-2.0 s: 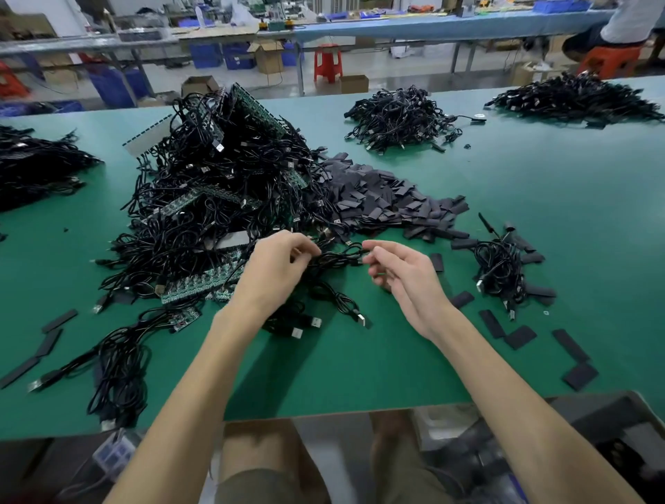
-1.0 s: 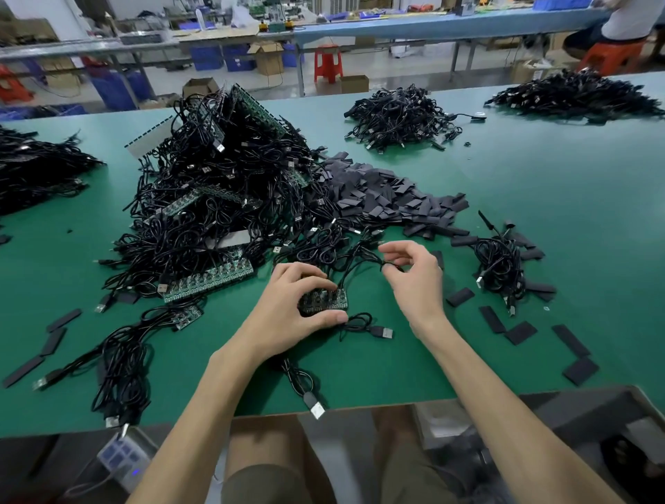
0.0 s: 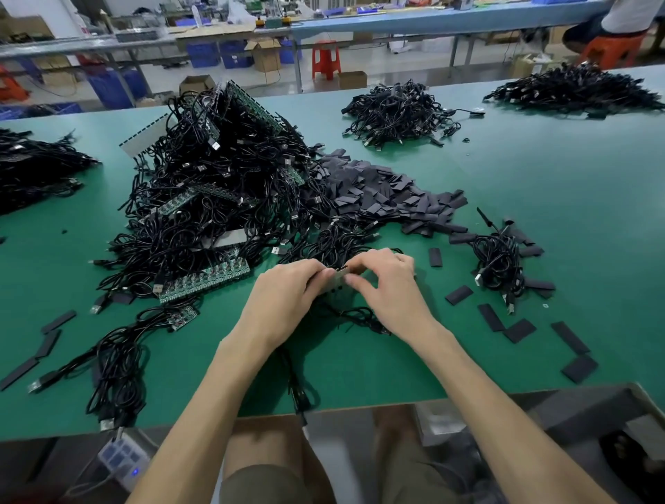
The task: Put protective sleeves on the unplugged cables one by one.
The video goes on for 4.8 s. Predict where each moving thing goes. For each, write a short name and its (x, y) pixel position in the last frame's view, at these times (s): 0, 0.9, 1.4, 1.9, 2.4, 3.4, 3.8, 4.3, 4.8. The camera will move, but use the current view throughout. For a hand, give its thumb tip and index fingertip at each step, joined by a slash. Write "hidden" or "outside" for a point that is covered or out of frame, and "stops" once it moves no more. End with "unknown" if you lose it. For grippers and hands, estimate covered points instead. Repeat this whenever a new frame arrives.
green circuit board strip with cables: (331, 284) (316, 283) (279, 288) (240, 293) stops
black USB cable with small board: (344, 270) (358, 254) (397, 243) (369, 272) (368, 266) (343, 269) stops
flat dark protective sleeve: (435, 257) (435, 257) (435, 257) (435, 257) (412, 260) (370, 267) (359, 273) (373, 262) (376, 257)
left hand: (329, 269)/(327, 277) (321, 280)/(317, 281) (260, 287)/(270, 280) (368, 263)/(373, 249) (357, 260)/(358, 275) (334, 270)/(328, 285) (335, 271)/(330, 284) (333, 269)/(325, 286) (328, 266)/(323, 288)
right hand: (346, 276)/(345, 270) (370, 248)/(372, 255) (439, 233)/(431, 236) (374, 242)/(372, 251) (414, 241)/(421, 227) (393, 260)/(384, 253) (349, 282)/(360, 258) (358, 265)/(368, 254) (363, 258)/(362, 250)

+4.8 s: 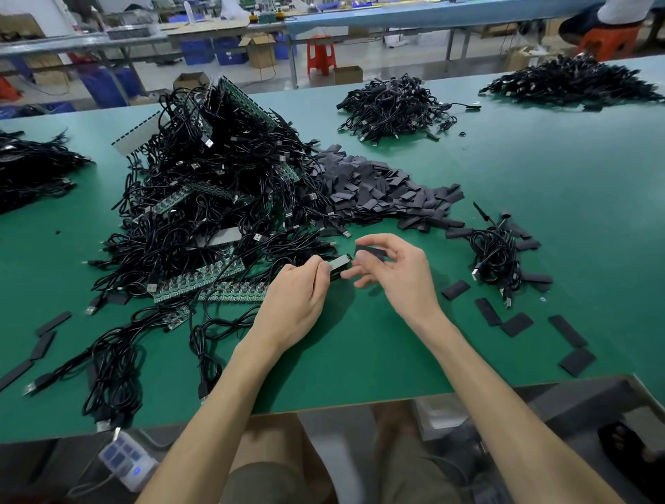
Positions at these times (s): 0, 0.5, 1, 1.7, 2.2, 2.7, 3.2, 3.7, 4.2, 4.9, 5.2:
black USB cable with small board: (338, 268) (336, 264) (335, 264) (331, 271) (328, 271) (329, 271) (330, 272) (325, 274) (329, 274) (336, 269) (331, 269)
flat dark protective sleeve: (371, 253) (361, 254) (365, 255) (365, 255) (359, 259) (359, 258) (360, 257) (354, 265) (352, 266) (359, 261) (351, 255)
left hand: (323, 262)/(319, 284) (322, 258)/(319, 280) (322, 256)/(319, 280) (314, 257)/(311, 279) (305, 262)/(306, 280) (314, 257)/(312, 283) (314, 259)/(312, 283) (310, 255)/(305, 283) (325, 263)/(322, 283) (334, 270)/(334, 280) (328, 262)/(327, 284)
right hand: (358, 254)/(358, 246) (362, 254)/(354, 252) (353, 262)/(355, 251) (356, 259)/(355, 252) (350, 264)/(349, 256) (348, 263)/(351, 252) (348, 262)/(351, 251) (343, 269)/(343, 260) (341, 271)/(344, 260) (347, 257)/(348, 255) (346, 262)/(343, 251)

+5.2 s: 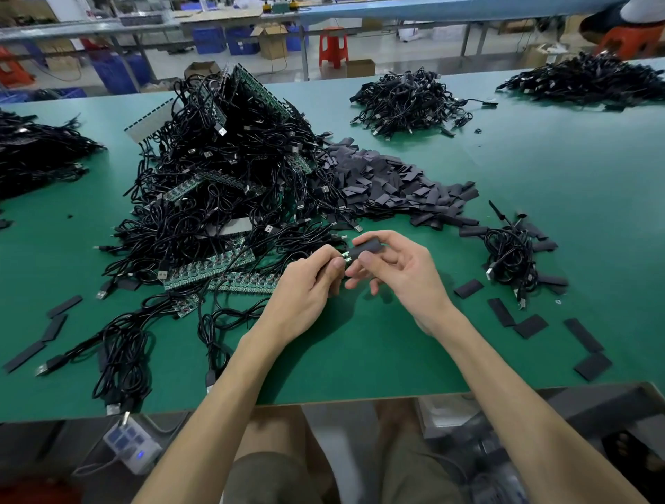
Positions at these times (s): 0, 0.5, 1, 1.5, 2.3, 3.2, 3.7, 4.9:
flat dark protective sleeve: (366, 248) (366, 254) (368, 257) (367, 258) (363, 266) stops
left hand: (341, 255)/(339, 277) (343, 260)/(340, 282) (339, 261)/(339, 283) (334, 265)/(337, 283) (333, 259)/(335, 277) (329, 268)/(335, 283) (334, 265)/(339, 263) (335, 266)/(340, 268)
right hand: (359, 255)/(356, 245) (358, 261)/(356, 252) (353, 268)/(356, 257) (354, 272)/(354, 259) (346, 276)/(350, 261) (346, 274)/(348, 262) (351, 268)/(352, 258) (347, 273)/(350, 262)

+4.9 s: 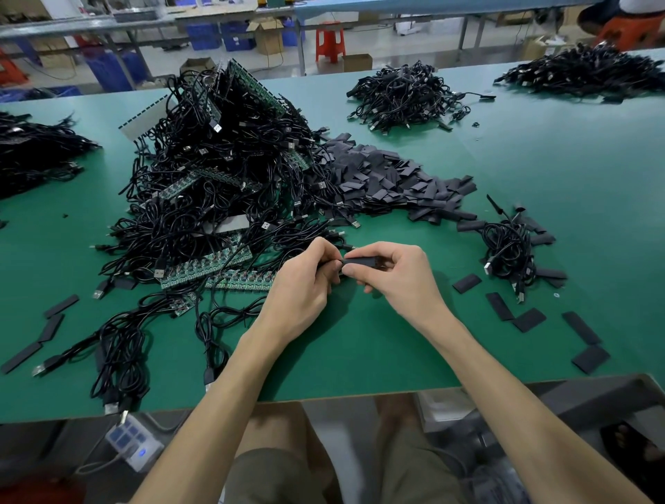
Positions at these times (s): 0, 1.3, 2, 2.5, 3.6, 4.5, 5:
green circuit board strip with cables: (241, 281) (241, 281) (241, 281) (241, 281) (241, 281) (241, 281) (312, 284)
black USB cable with small board: (341, 265) (342, 265) (342, 265) (353, 257) (506, 217) (497, 246) (497, 246)
flat dark protective sleeve: (362, 262) (363, 262) (362, 262) (372, 247) hidden hidden hidden
black USB cable with small board: hidden hidden hidden hidden (334, 275) (334, 275) (391, 330)
left hand: (332, 262)/(337, 264) (329, 262)/(343, 260) (333, 263)/(338, 267) (346, 262)/(348, 257) (496, 188)/(489, 200) (334, 265)/(318, 234) (301, 258)/(327, 238)
right hand: (345, 269)/(347, 258) (345, 268)/(347, 257) (345, 269)/(347, 259) (386, 235)/(368, 236) (395, 248)/(376, 243) (357, 255)/(359, 234) (355, 273)/(345, 257)

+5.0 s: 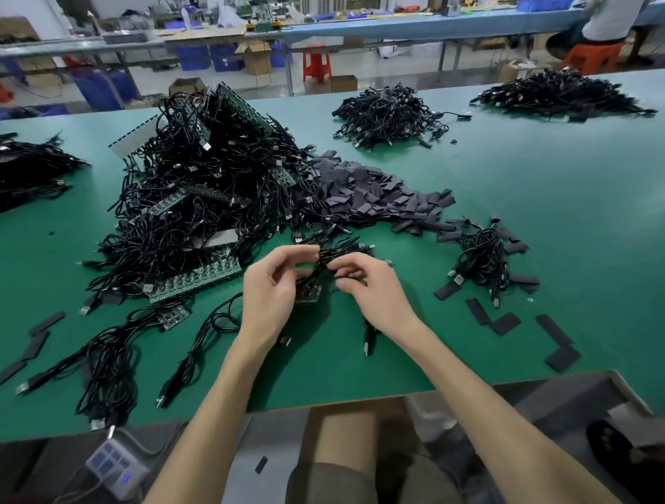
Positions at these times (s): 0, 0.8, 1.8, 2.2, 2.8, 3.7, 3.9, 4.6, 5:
green circuit board strip with cables: (299, 294) (323, 271) (324, 265) (327, 264) (296, 274) (256, 287) stops
black USB cable with small board: (369, 330) (376, 321) (372, 334) (369, 335) (373, 304) (366, 304) (368, 306) (333, 306) (335, 310)
left hand: (288, 270)/(313, 250) (321, 266)/(322, 262) (333, 264)/(330, 264) (335, 261)/(335, 263) (290, 273)/(298, 269) (369, 244)/(382, 244) (368, 239)/(382, 245) (357, 244)/(371, 256) (362, 250)/(375, 265)
right hand: (342, 284)/(331, 268) (335, 275)/(334, 263) (346, 265)/(346, 268) (347, 263)/(349, 266) (386, 241)/(382, 250) (377, 243)/(365, 255) (373, 245)/(361, 251) (383, 240)/(389, 216) (394, 243)/(392, 233)

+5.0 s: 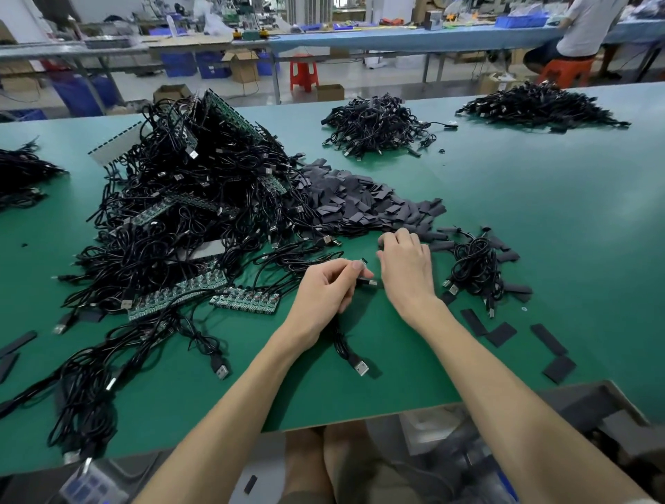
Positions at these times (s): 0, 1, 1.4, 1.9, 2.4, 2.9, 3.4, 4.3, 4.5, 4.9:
flat dark protective sleeve: (383, 241) (362, 257) (358, 261) (368, 261) (364, 266) (370, 263) (370, 263) (366, 268) stops
left hand: (357, 261)/(370, 276) (350, 262)/(355, 268) (347, 259)/(351, 272) (335, 255)/(346, 267) (338, 258)/(348, 278) (341, 261)/(359, 277) (346, 263)/(363, 284) (338, 262)/(344, 278) (344, 262)/(347, 275) (346, 261)/(349, 274)
right hand: (387, 253)/(386, 242) (365, 262)/(363, 249) (360, 266)/(360, 257) (364, 258)/(363, 256) (358, 270)/(357, 260) (361, 265)/(361, 257) (361, 266)/(362, 256) (354, 275)/(355, 262) stops

